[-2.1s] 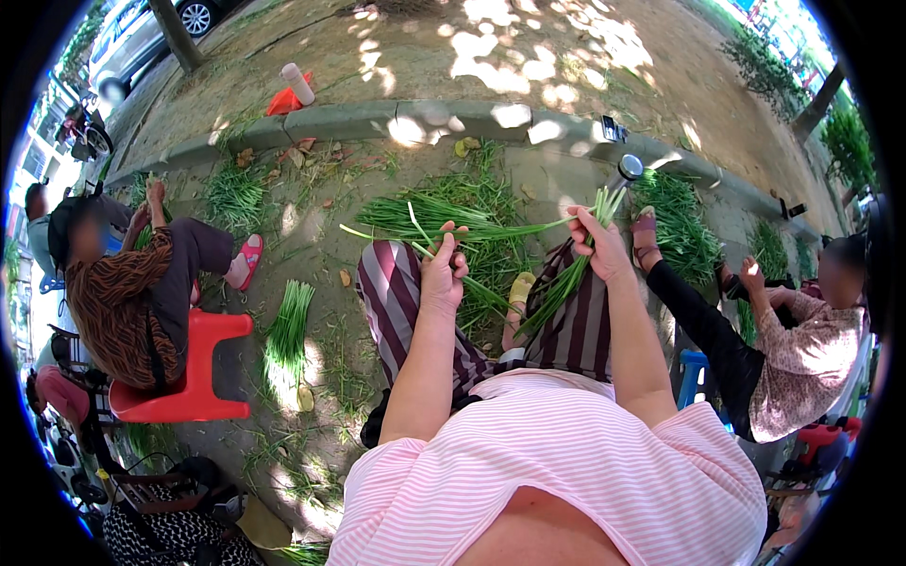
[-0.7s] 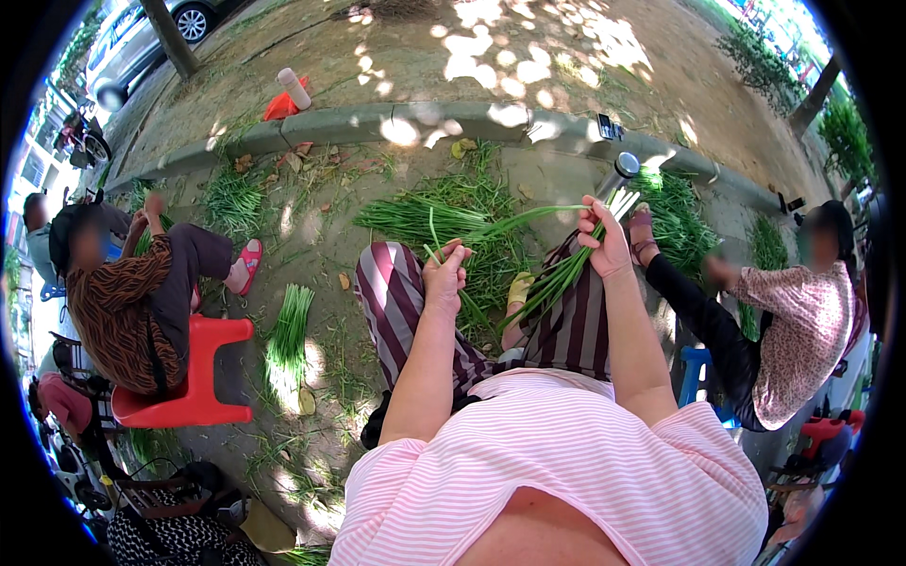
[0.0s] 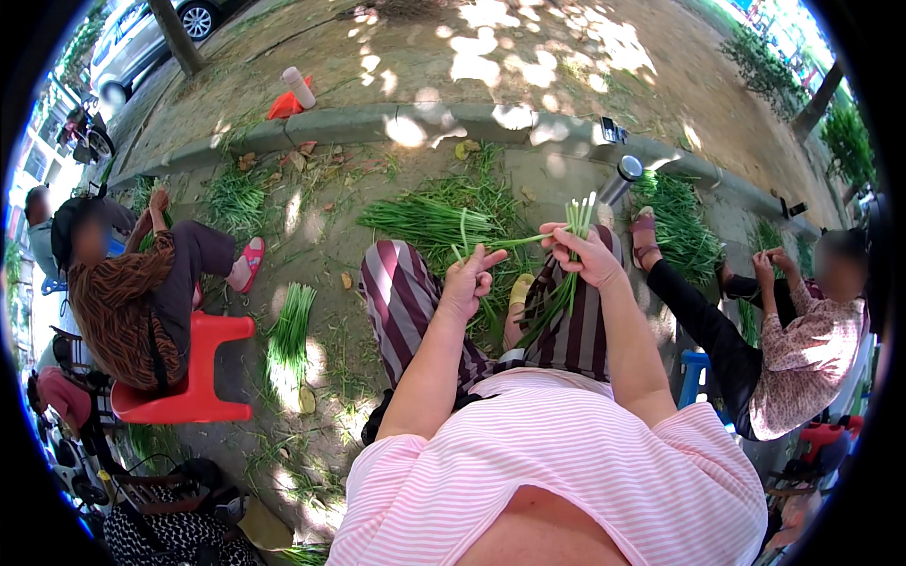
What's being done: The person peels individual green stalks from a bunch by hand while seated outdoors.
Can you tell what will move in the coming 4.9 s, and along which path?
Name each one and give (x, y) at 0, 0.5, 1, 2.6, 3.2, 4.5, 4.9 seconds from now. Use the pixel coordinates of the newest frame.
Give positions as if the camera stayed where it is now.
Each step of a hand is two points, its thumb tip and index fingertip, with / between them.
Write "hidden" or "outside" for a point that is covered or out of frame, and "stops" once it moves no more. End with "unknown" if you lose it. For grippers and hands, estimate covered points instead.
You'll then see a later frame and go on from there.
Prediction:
thick bunch of green stalks: (569, 276) (571, 280) (579, 276) (601, 274) (601, 271) (585, 265) (587, 270)
small bunch of green stalks: (467, 275) (445, 258) (413, 264) (412, 292) (408, 289) (470, 263) (442, 251)
single green stalk: (507, 242) (457, 223) (459, 220) (517, 233) (519, 234) (519, 217) (504, 217)
left hand: (480, 246)/(491, 248) (431, 212)/(440, 205) (395, 218)/(403, 209) (416, 251)/(414, 247) (403, 244)/(401, 248) (489, 242)/(494, 247) (462, 227)/(465, 225)
right hand: (560, 231)/(546, 230) (572, 230)/(558, 228) (598, 219)/(584, 217) (639, 214)/(630, 223) (635, 216)/(627, 217) (611, 203)/(598, 205) (599, 213)/(584, 213)

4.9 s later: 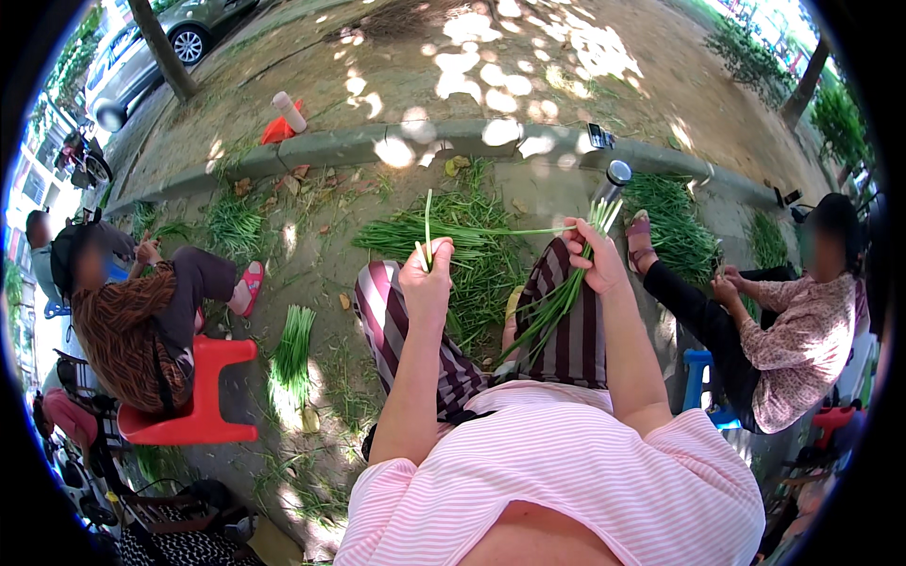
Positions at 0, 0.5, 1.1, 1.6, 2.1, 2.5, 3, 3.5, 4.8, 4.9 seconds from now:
small bunch of green stalks: (429, 269) (452, 268) (467, 270) (460, 262) (471, 267) (469, 255) (469, 270) (450, 266) (457, 270) (457, 270)
single green stalk: (488, 232) (503, 249) (512, 256) (508, 254) (512, 256) (509, 254) stops
left hand: (446, 244)/(450, 242) (470, 254)/(471, 251) (488, 267)/(483, 255) (476, 256)/(471, 247) (487, 266)/(482, 256) (483, 247)/(477, 240) (478, 268)/(480, 259) (467, 257)/(462, 249) (478, 256)/(473, 256) (478, 254)/(476, 255)

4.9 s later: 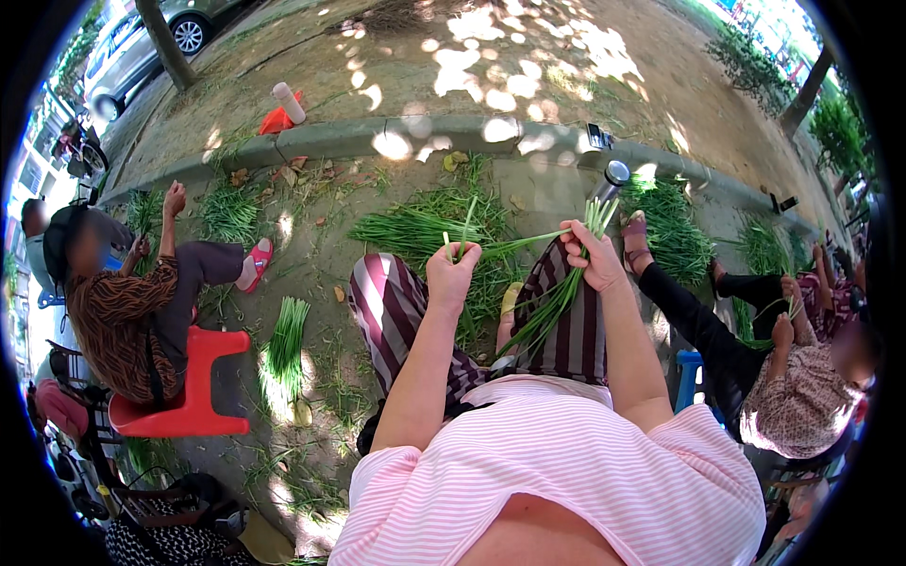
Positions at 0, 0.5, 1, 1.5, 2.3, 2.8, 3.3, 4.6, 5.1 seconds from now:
thick bunch of green stalks: (572, 279) (573, 276) (570, 260) (542, 267) (563, 223) (583, 264) (581, 263) (590, 270) (582, 253)
small bunch of green stalks: (456, 263) (444, 286) (434, 284) (494, 284) (439, 281) (437, 288) (440, 288) (447, 299) (446, 297)
single green stalk: (507, 245) (512, 247) (544, 261) (522, 256) hidden hidden hidden hidden hidden
left hand: (477, 248)/(475, 250) (443, 245)/(440, 249) (444, 257)/(445, 260) (513, 280)/(514, 281) (456, 263)/(457, 264) (449, 264)/(449, 268) (451, 263)/(454, 269) (456, 259)/(454, 262) (453, 259)/(452, 261)
right hand: (578, 224)/(565, 227) (596, 218)/(581, 221) (613, 208)/(594, 212) (552, 211)/(540, 219) (620, 182)/(600, 188) (639, 219)/(629, 224) (637, 215)/(630, 220) (643, 218)/(635, 224) (649, 224)/(641, 226)

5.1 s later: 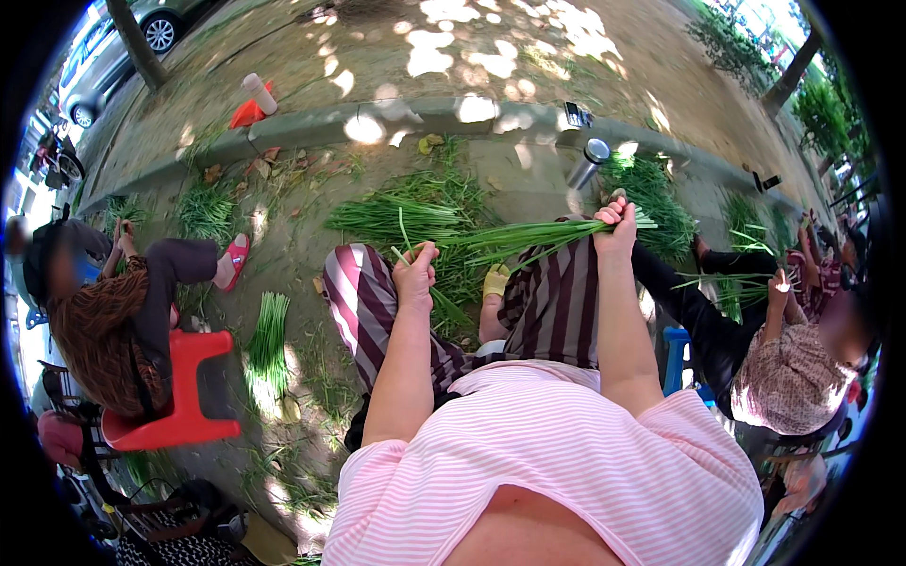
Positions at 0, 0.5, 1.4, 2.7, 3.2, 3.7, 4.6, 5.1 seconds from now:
thick bunch of green stalks: (563, 232) (560, 230) (559, 233) (489, 269) (553, 230) (560, 235) (506, 275) (506, 279)
small bunch of green stalks: (425, 283) (423, 282) (427, 281) (445, 279) (428, 278) (420, 279) (428, 276) (434, 276)
single green stalk: hidden hidden hidden (461, 247) (516, 213) (527, 174) (451, 244) (457, 241)
left hand: (431, 243)/(430, 245) (434, 245)/(431, 247) (410, 238)/(407, 241) (466, 256)/(473, 262) (427, 240)/(443, 243) (422, 244)/(427, 245) (444, 244)/(446, 246) (455, 249)/(453, 249)
right hand: (631, 201)/(623, 203) (632, 199)/(624, 203) (630, 197)/(621, 199) (464, 227)/(466, 233) (601, 173)/(590, 174) (614, 188)/(602, 184) (502, 233)/(488, 236) (509, 231)/(495, 234)

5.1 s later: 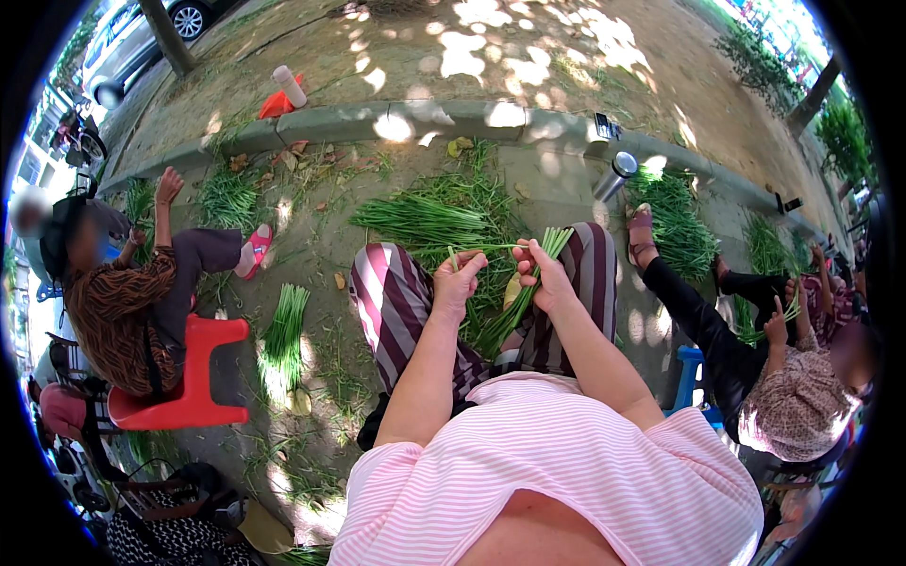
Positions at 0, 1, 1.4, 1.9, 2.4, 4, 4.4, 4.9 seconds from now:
thick bunch of green stalks: (529, 289) (531, 288) (531, 288) (525, 292) (523, 289) (533, 289) (561, 267) (579, 276)
single green stalk: (484, 248) (481, 248) (481, 251) (472, 255) (469, 250) (474, 249) (507, 227) (511, 213)
left hand: (481, 255)/(480, 254) (473, 256)/(472, 252) (477, 259)/(474, 261) (461, 256)/(460, 260) (447, 257)/(449, 265) (452, 254)/(459, 259) (463, 259)/(466, 267) (484, 259)/(489, 253)
right hand: (536, 241)/(521, 243) (537, 240)/(523, 242) (537, 241)/(523, 243) (523, 248)/(511, 250) (525, 242)/(513, 245) (541, 236)/(528, 239) (607, 210)/(589, 207) (614, 218)/(601, 215)

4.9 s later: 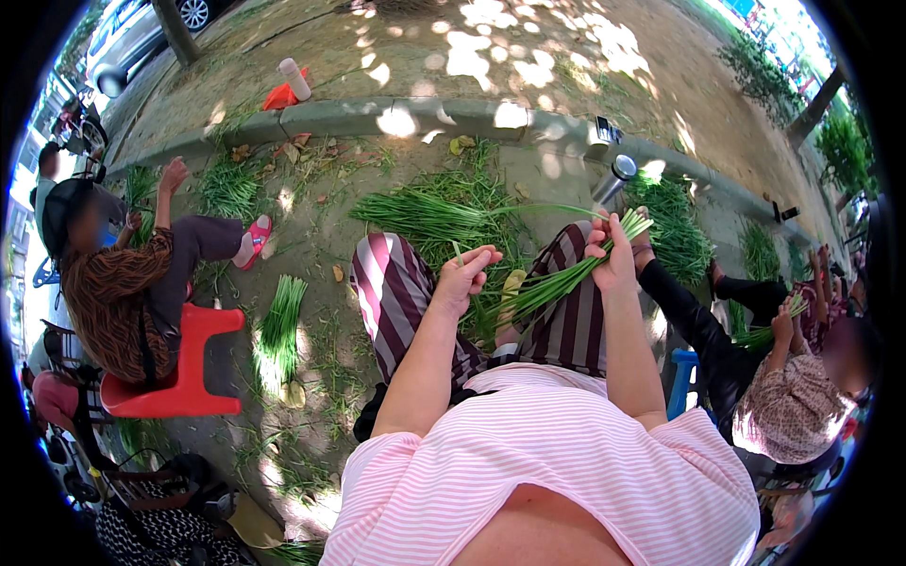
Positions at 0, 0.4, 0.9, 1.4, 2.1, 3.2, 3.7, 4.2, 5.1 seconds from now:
thick bunch of green stalks: (578, 272) (585, 283) (586, 287) (590, 289) (598, 288) (615, 290) (610, 289) (602, 288) (601, 265)
small bunch of green stalks: (467, 286) (470, 290) (470, 296) (464, 284) (463, 284) (445, 282) (445, 275) (449, 270) (554, 223)
single green stalk: (512, 208) (505, 240) (513, 264) (502, 260) (504, 256) (516, 242) (509, 232) (507, 241) (524, 237)
left hand: (485, 252)/(490, 247) (468, 239)/(477, 238) (476, 245)/(484, 254) (448, 235)/(451, 233) (448, 232)/(454, 228) (457, 239)/(457, 240) (440, 227)/(438, 229) (419, 222)/(417, 222) (502, 257)/(500, 247)
right hand: (614, 216)/(601, 213) (594, 223)/(581, 228) (584, 232)/(573, 241) (591, 233)/(582, 244) (609, 231)/(599, 239) (648, 226)/(638, 230) (635, 227)/(624, 230) (631, 227)/(619, 229) (626, 199)/(613, 203)

